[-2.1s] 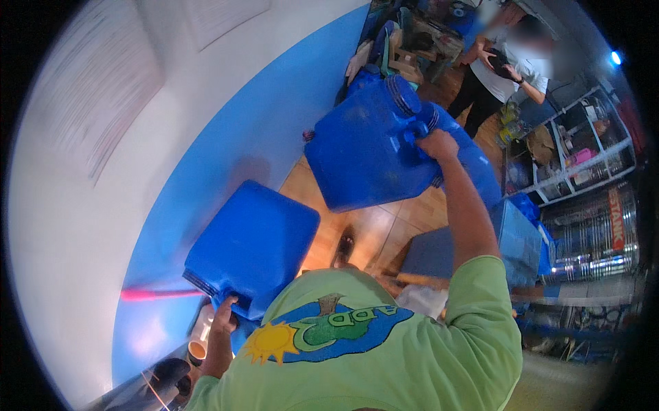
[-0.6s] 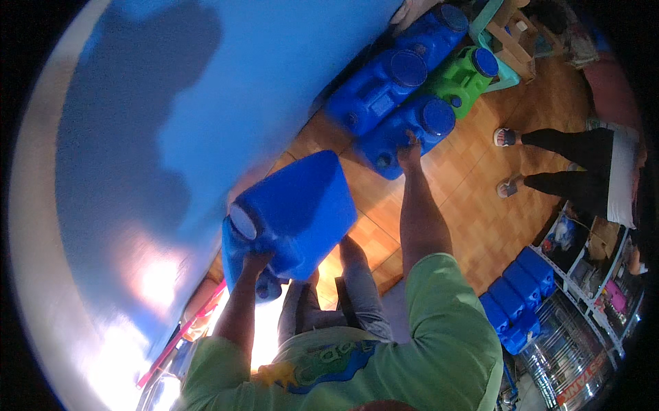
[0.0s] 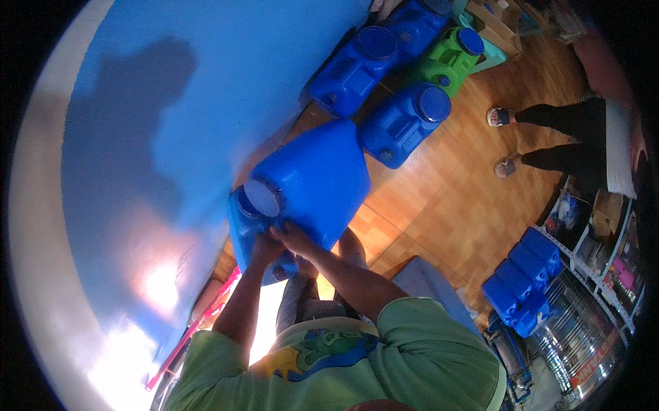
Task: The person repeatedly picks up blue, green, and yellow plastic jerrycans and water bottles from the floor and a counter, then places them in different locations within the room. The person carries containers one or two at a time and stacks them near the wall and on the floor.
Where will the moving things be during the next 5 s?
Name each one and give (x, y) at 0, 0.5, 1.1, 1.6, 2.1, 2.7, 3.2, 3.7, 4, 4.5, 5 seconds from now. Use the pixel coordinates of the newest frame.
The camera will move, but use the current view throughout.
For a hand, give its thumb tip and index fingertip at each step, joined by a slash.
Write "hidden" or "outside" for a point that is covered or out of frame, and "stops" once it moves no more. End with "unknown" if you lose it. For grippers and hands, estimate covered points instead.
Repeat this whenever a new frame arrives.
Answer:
blue jerrycan with grey-blue cap: (307, 185) (345, 197) (338, 180) stops
light blue jerrycan: (247, 241) (277, 180) (300, 144) stops
left hand: (286, 242)/(273, 235) (277, 193)/(269, 177) (284, 217)/(274, 200) (227, 310)/(225, 304) (272, 346)/(266, 338) (274, 384)/(276, 381) (271, 381)/(278, 377) (268, 392)/(272, 390) (244, 403)/(247, 402) (221, 391)/(221, 388) (208, 377)/(206, 374)
right hand: (273, 230)/(283, 221) (337, 199)/(340, 204) (356, 241)/(368, 228) (367, 257)/(374, 242) (356, 223)/(358, 213) (227, 332)/(223, 323) (209, 368)/(207, 362) (216, 389)/(213, 385) (207, 380)/(205, 376) (195, 370)/(195, 367) (193, 363)/(190, 356)

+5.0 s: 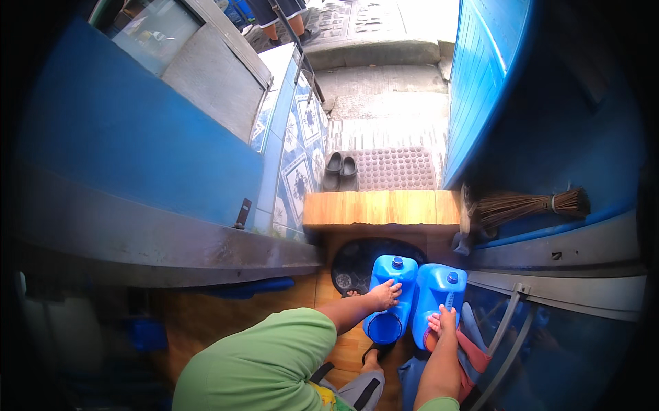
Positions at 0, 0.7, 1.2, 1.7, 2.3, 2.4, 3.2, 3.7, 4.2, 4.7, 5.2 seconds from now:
blue jerrycan with blue cap: (390, 298) (351, 292) (333, 281) (335, 295) outside outside outside outside hidden hidden hidden
blue jerrycan with orange cap: (438, 303) (417, 316) (398, 358) outside outside outside outside outside outside outside outside
left hand: (391, 306)/(398, 303) (347, 305)/(345, 302) (321, 291)/(323, 288) (308, 321)/(314, 312) outside outside outside unknown
right hand: (442, 306)/(452, 308) (423, 337)/(418, 337) (402, 384)/(416, 381) outside outside outside outside unknown

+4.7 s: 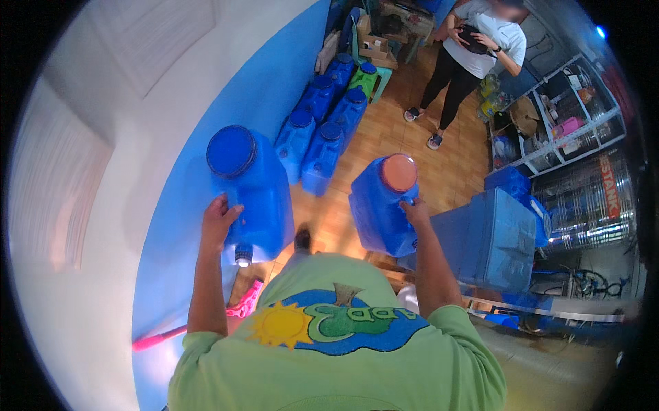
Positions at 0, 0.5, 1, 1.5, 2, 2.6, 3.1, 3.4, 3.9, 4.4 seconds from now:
blue jerrycan with blue cap: (250, 195) (318, 94) (353, 72) (340, 48) (349, 36) (352, 35) (350, 47) (362, 45) hidden hidden
blue jerrycan with orange cap: (386, 206) (428, 159) (429, 111) (393, 56) (358, 30) (368, 20) (368, 20) (368, 20) hidden hidden
left hand: (240, 205)/(238, 195) (310, 89)/(308, 91) (333, 62)/(332, 66) (342, 41)/(338, 47) (357, 29)/(347, 36) (358, 33)/(353, 43) (395, 184)/(395, 193) (414, 211)/(420, 218) (402, 218)/(407, 225) (367, 274)/(368, 279)
right hand: (401, 203)/(410, 204) (442, 153)/(448, 157) (438, 109)/(442, 111) (404, 48)/(408, 50) (365, 26)/(362, 19) (369, 33)/(362, 27) (358, 38)/(354, 31) (347, 40)/(341, 32) (300, 102)/(291, 103) (294, 213)/(285, 215)

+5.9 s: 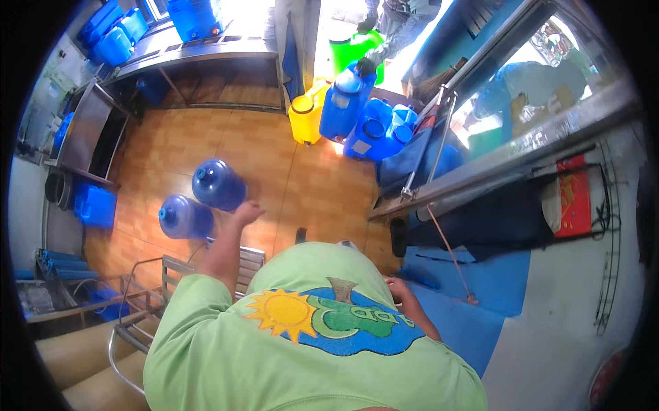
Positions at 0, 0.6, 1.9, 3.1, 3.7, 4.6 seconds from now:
yellow jerrycan: (308, 115) (308, 115) (308, 115) (308, 115) (267, 142) (252, 163)
blue jerrycan with dark-rimmed cap: (346, 101) (346, 101) (346, 101) (346, 101) (322, 113) (291, 119)
left hand: (265, 209)/(260, 210) (262, 214)/(258, 221) (265, 160)/(262, 167) (277, 130)/(282, 142) (260, 150)/(261, 154) (284, 167)/(277, 169)
right hand: (382, 285)/(384, 285) (383, 142)/(391, 135) (358, 109)/(359, 109) (356, 121)/(352, 118) (337, 130)/(336, 126) (270, 136)/(277, 143)

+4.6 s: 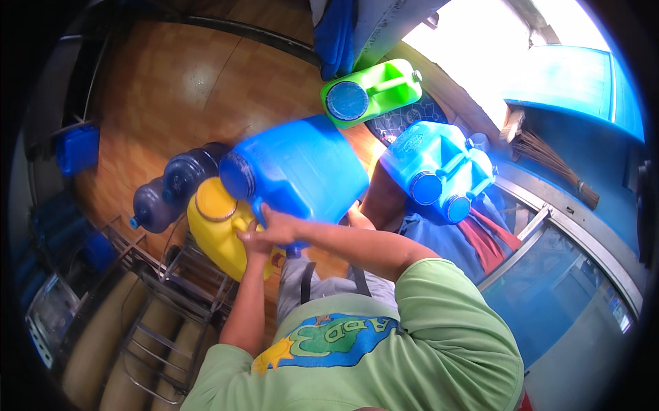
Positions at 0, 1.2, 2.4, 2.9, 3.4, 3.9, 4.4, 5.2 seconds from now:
yellow jerrycan: (227, 231) (202, 304) (157, 355) (109, 303) (79, 267) (65, 255) (64, 231) (78, 227)
blue jerrycan with dark-rimmed cap: (295, 177) (248, 243) (143, 238) (99, 237) (88, 234) (72, 233) (79, 244) (86, 220)
green jerrycan: (371, 92) (386, 152) (163, 81) (70, 89) (53, 175) (52, 230) (54, 236) (81, 210)
blue jerrycan with pale cap: (422, 159) (475, 168) (250, 137) (113, 58) hidden (30, 184) (32, 231) (55, 200)
left hand: (273, 228)/(265, 219) (214, 305)/(213, 301) (162, 315)/(166, 308) (129, 293)/(132, 285) (103, 269)/(109, 264) (83, 255)/(87, 255) (79, 241)/(89, 244) (86, 215)/(92, 215)
right hand: (247, 238)/(266, 205) (445, 172)/(443, 169) (204, 78)/(209, 80) (83, 48)/(89, 48) (39, 131)/(42, 130) (32, 198)/(36, 196) (36, 230)/(38, 227) (69, 206)/(69, 202)

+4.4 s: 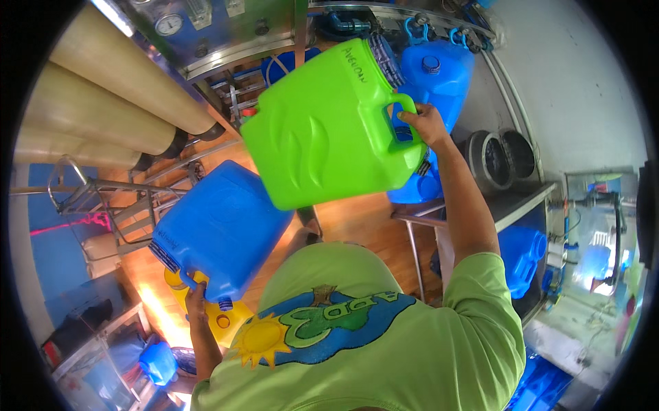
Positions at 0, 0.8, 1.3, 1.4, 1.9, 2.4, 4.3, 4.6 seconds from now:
yellow jerrycan: (214, 308) (240, 255) (256, 205) (258, 201) (266, 199) (282, 199) (266, 143) (266, 143)
blue jerrycan with dark-rimmed cap: (220, 230) (298, 160) (332, 143) (335, 141) (341, 139) (357, 145) stops
green jerrycan: (332, 125) (356, 116) (378, 122) stops
blue jerrycan with pale cap: (432, 87) (427, 96) (401, 107) (402, 107) (413, 107) (409, 101) (455, 151) (455, 151)
bright blue jerrycan: (412, 188) (412, 188) (412, 188) (412, 188) (412, 188) (412, 188) hidden (366, 214)
bright blue jerrycan: (442, 165) (442, 165) (442, 165) (442, 165) (442, 165) (442, 165) (439, 204) (430, 266)
left hand: (202, 282)/(197, 273) (283, 194)/(272, 203) (323, 160)/(311, 163) (324, 157)/(313, 160) (326, 157)/(314, 159) (303, 163)/(295, 167) (383, 183)/(375, 177) (371, 215)/(362, 212)
right hand: (399, 114)/(400, 115) (381, 113)/(389, 112) (404, 111)/(398, 107) (408, 112)/(400, 107) (420, 112)/(415, 107) (419, 115)/(417, 108) (420, 219)/(444, 212) (425, 289)/(434, 286)

